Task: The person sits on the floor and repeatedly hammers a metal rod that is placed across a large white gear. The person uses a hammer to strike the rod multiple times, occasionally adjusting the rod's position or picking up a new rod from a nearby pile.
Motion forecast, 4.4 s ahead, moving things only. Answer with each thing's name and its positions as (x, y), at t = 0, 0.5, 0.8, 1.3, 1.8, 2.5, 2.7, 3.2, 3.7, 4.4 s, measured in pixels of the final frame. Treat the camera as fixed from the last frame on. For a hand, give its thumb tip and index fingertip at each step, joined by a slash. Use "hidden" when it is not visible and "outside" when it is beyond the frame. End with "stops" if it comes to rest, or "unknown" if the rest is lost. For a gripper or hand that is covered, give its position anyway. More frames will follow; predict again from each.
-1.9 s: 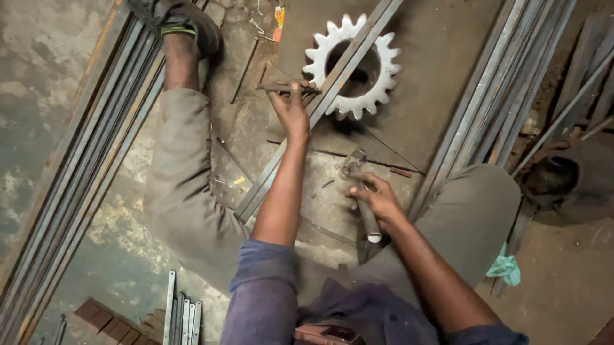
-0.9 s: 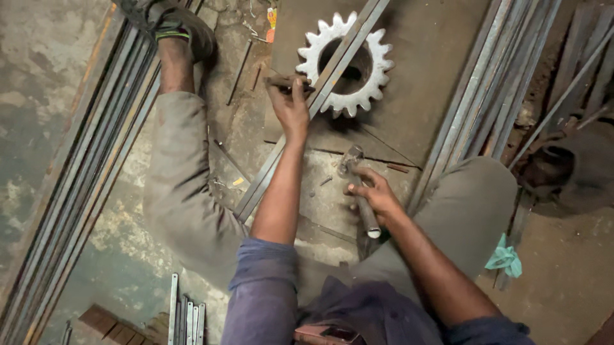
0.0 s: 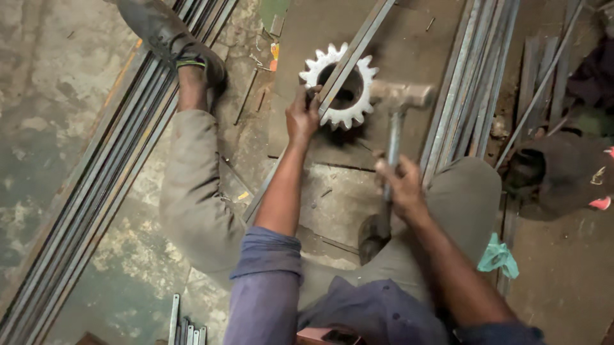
metal-handled hammer: (393, 149) (494, 126) (380, 134) (376, 152) (374, 155) (374, 161) (373, 161) (522, 137) (364, 160) (368, 182)
small dark metal punch: (310, 97) (317, 111) (317, 105) (296, 101) (304, 102) (311, 114) (310, 110) (318, 117) (267, 94) (266, 168)
pair of long square metal rods: (326, 98) (326, 98) (326, 98) (320, 106) (319, 114) (322, 116) (331, 92) (331, 92) (309, 86) (342, 45)
left hand: (316, 96)/(314, 89) (328, 112)/(328, 105) (320, 106)/(318, 99) (302, 99)/(294, 97) (310, 99)/(302, 97) (320, 108)/(317, 103) (320, 106)/(314, 96) (327, 115)/(327, 105) (280, 97)/(278, 92) (277, 184)/(268, 171)
right hand: (377, 164)/(386, 157) (398, 146)/(400, 142) (368, 138)/(374, 148) (374, 146)/(368, 166) (372, 148)/(366, 168) (366, 155)/(368, 166) (364, 161)/(368, 172) (500, 141)/(509, 133) (351, 172)/(363, 175) (353, 171)/(358, 179)

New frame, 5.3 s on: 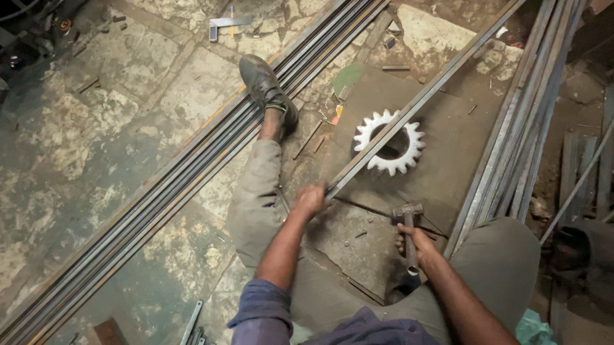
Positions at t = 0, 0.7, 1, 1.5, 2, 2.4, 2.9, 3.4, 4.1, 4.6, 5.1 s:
metal-handled hammer: (410, 235) (413, 237) (409, 234) (406, 235) (407, 239) (409, 242) (406, 246) stops
small dark metal punch: hidden (319, 185) (318, 184) (319, 185) (320, 185) (320, 189) (322, 189) (324, 184) (316, 201) (321, 197) (326, 194)
pair of long square metal rods: (422, 99) (429, 100) (426, 100) (422, 100) (426, 102) (431, 102) (443, 97) (428, 111) (432, 111) (434, 107) (432, 105)
left hand: (330, 203)/(324, 185) (327, 199)/(323, 185) (326, 197)/(320, 182) (327, 196)/(318, 185) (326, 198)/(318, 188) (325, 200)/(318, 190) (327, 200)/(319, 192) (336, 193)/(324, 187) (329, 210)/(327, 203) (340, 206)/(333, 197) (337, 198)/(326, 198)
right hand: (395, 222)/(397, 229) (395, 223)/(398, 231) (396, 221)/(398, 229) (394, 222)/(395, 228) (395, 225)/(395, 230) (395, 230)/(395, 236) (392, 231)/(393, 238) (391, 232)/(392, 238) (393, 233)/(394, 240) stops

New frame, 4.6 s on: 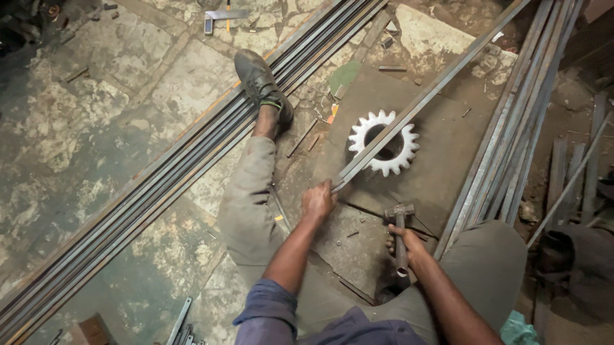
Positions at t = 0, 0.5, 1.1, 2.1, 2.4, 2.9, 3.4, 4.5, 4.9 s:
metal-handled hammer: (400, 237) (401, 236) (403, 231) (416, 230) (416, 232) (418, 242) (413, 245) (403, 242) (413, 196)
small dark metal punch: (318, 187) (322, 183) (319, 185) (323, 181) (323, 177) (349, 167) (352, 164) (355, 158) (359, 156)
pair of long square metal rods: (428, 96) (426, 94) (419, 97) (385, 143) (380, 146) (400, 141) (403, 137) (408, 121) (407, 121)
left hand: (336, 195)/(329, 186) (334, 187)/(323, 188) (327, 191)/(315, 191) (329, 200)/(322, 189) (330, 194)/(326, 185) (357, 179)/(348, 172) (363, 172)/(356, 165) (362, 176)/(351, 159) (365, 175)/(355, 160)
right hand: (388, 222)/(388, 229) (388, 222)/(391, 230) (392, 217)/(392, 224) (406, 219)/(407, 226) (406, 219)/(407, 226) (410, 228)/(410, 234) (405, 231)/(405, 236) (391, 230)/(393, 237) (395, 210)/(403, 205)

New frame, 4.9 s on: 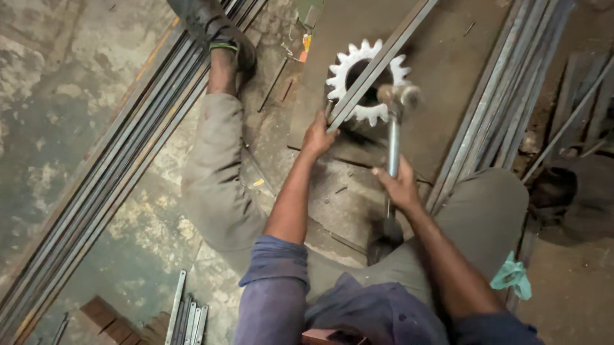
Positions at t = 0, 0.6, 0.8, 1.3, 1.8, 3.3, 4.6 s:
metal-handled hammer: (393, 153) (379, 142) (378, 141) (379, 144) (377, 161) (375, 161) (514, 146)
small dark metal punch: (328, 110) (329, 110) (330, 111) (331, 113) (312, 126) (328, 92) (351, 93)
pair of long square metal rods: (380, 62) (376, 66) (376, 68) (380, 74) (396, 61) stops
left hand: (337, 132)/(324, 115) (338, 131)/(325, 115) (338, 131)/(325, 108) (339, 133)/(328, 114) (323, 125)/(310, 121) (333, 86)/(320, 81) (360, 92)/(363, 81)
right hand: (375, 172)/(383, 164) (369, 152)/(377, 140) (372, 149)/(381, 138) (377, 155)/(380, 147) (378, 175)/(383, 169) (366, 173)/(372, 173) (503, 138)/(469, 135)

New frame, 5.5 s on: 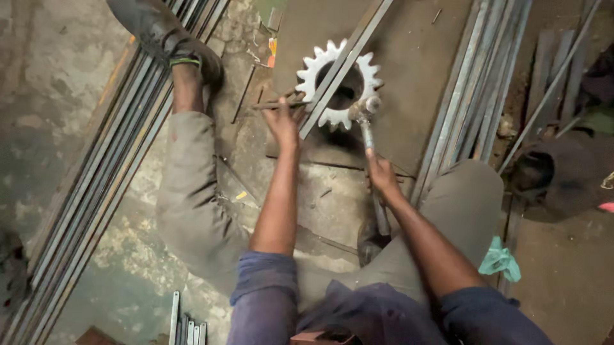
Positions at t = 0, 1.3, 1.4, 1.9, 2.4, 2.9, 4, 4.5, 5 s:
metal-handled hammer: (371, 158) (371, 158) (372, 158) (370, 158) (368, 158) (367, 158) (402, 128) (391, 151) (390, 150)
small dark metal punch: (281, 105) (303, 108) (303, 107) (300, 104) (298, 104) (300, 102) (320, 95) (301, 123) (308, 119)
left hand: (283, 99)/(273, 96) (306, 101)/(299, 102) (306, 101)/(300, 101) (305, 97)/(296, 97) (302, 99)/(292, 98) (307, 96)/(305, 96) (330, 96)/(331, 85) (314, 126)/(303, 123) (323, 120)/(311, 117)
right hand: (369, 152)/(368, 175) (370, 157)/(370, 178) (369, 157)/(372, 179) (361, 159)/(365, 170) (356, 161)/(362, 168) (358, 160)/(363, 166) (394, 137)/(397, 156) (390, 136)/(386, 159) (390, 137)/(385, 160)

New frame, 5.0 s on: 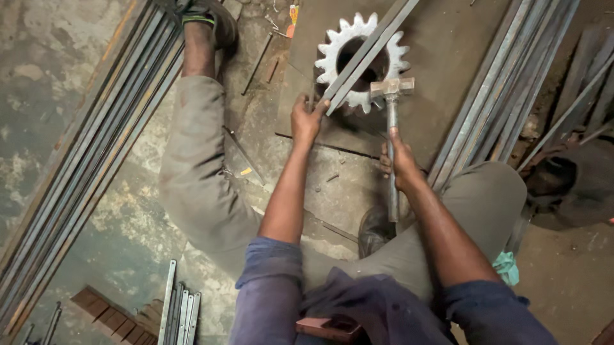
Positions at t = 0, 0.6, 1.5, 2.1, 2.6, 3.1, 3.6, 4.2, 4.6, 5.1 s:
metal-handled hammer: (392, 142) (390, 142) (391, 140) (393, 142) (466, 155) (385, 151) (353, 207) (350, 206) (347, 201) (342, 230)
small dark metal punch: (311, 101) (296, 84) (297, 84) (318, 80) (332, 88) (317, 87) (291, 93) (316, 95) (315, 97) (332, 137)
pair of long square metal rods: (367, 54) (381, 52) (381, 52) (381, 52) (381, 52) (381, 52) (381, 52) (385, 62) (379, 51) (493, 136)
left hand: (326, 103)/(314, 99) (305, 79)/(291, 71) (309, 81)/(291, 73) (327, 79)/(323, 75) (331, 88)/(336, 74) (318, 86)/(317, 73) (309, 93)/(300, 101) (329, 100)/(324, 101) (328, 100)/(323, 104) (350, 143)/(341, 145)
right hand: (395, 128)/(386, 151) (391, 129)/(383, 152) (392, 127)/(382, 151) (390, 127)/(383, 149) (411, 176)/(412, 169) (366, 145)/(372, 159) (340, 199)/(348, 208) (345, 210)/(352, 201) (346, 209)/(352, 201) (378, 130)/(359, 124)

